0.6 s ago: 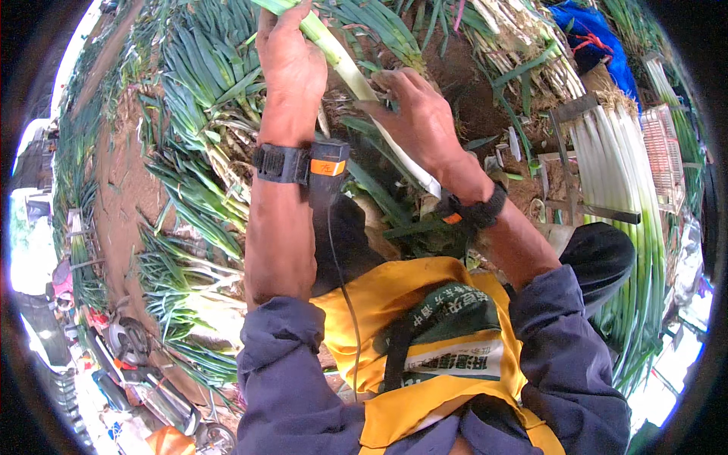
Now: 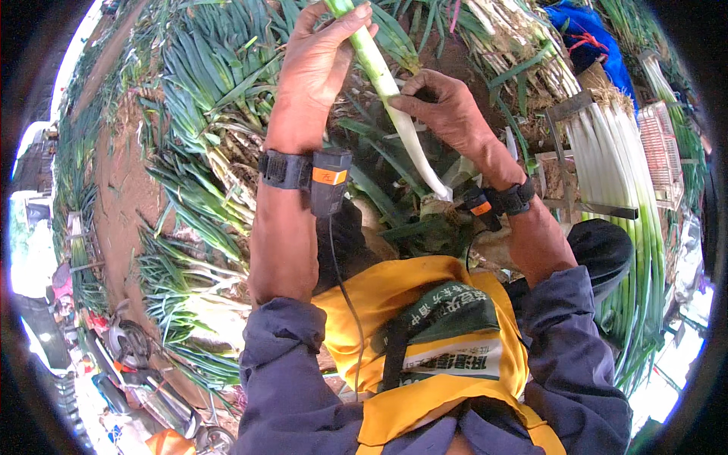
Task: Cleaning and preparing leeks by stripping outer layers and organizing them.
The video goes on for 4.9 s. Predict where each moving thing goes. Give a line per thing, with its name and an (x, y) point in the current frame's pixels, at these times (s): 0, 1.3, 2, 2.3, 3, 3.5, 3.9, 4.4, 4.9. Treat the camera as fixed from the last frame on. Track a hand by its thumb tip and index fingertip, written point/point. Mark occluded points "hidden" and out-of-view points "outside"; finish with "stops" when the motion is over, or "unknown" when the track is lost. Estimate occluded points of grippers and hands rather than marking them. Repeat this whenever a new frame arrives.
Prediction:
leek with long white stalk and green leaves: (371, 59) (384, 62) (318, 77) (321, 85) (309, 100) (317, 110) (336, 105) (304, 70) (290, 44)
pale outer leek layer: hidden (391, 65) (392, 189) (416, 196) (452, 191) (485, 201) (515, 235) (521, 121) (403, 196)
left hand: (355, 16)/(340, 3) (356, 1)/outside (259, 2)/outside (249, 4)/outside (206, 62)/(221, 59) (249, 70)/(251, 72) (247, 64)/(259, 66) (206, 83)/(216, 74) (248, 36)/(248, 37)
right hand: (394, 104)/(405, 99) (419, 98)/(424, 91) (419, 216)/(417, 204) (432, 227)/(429, 215) (427, 182)/(415, 143) (492, 219)/(486, 166) (540, 257)/(535, 220) (533, 136)/(530, 122) (410, 144)/(409, 126)

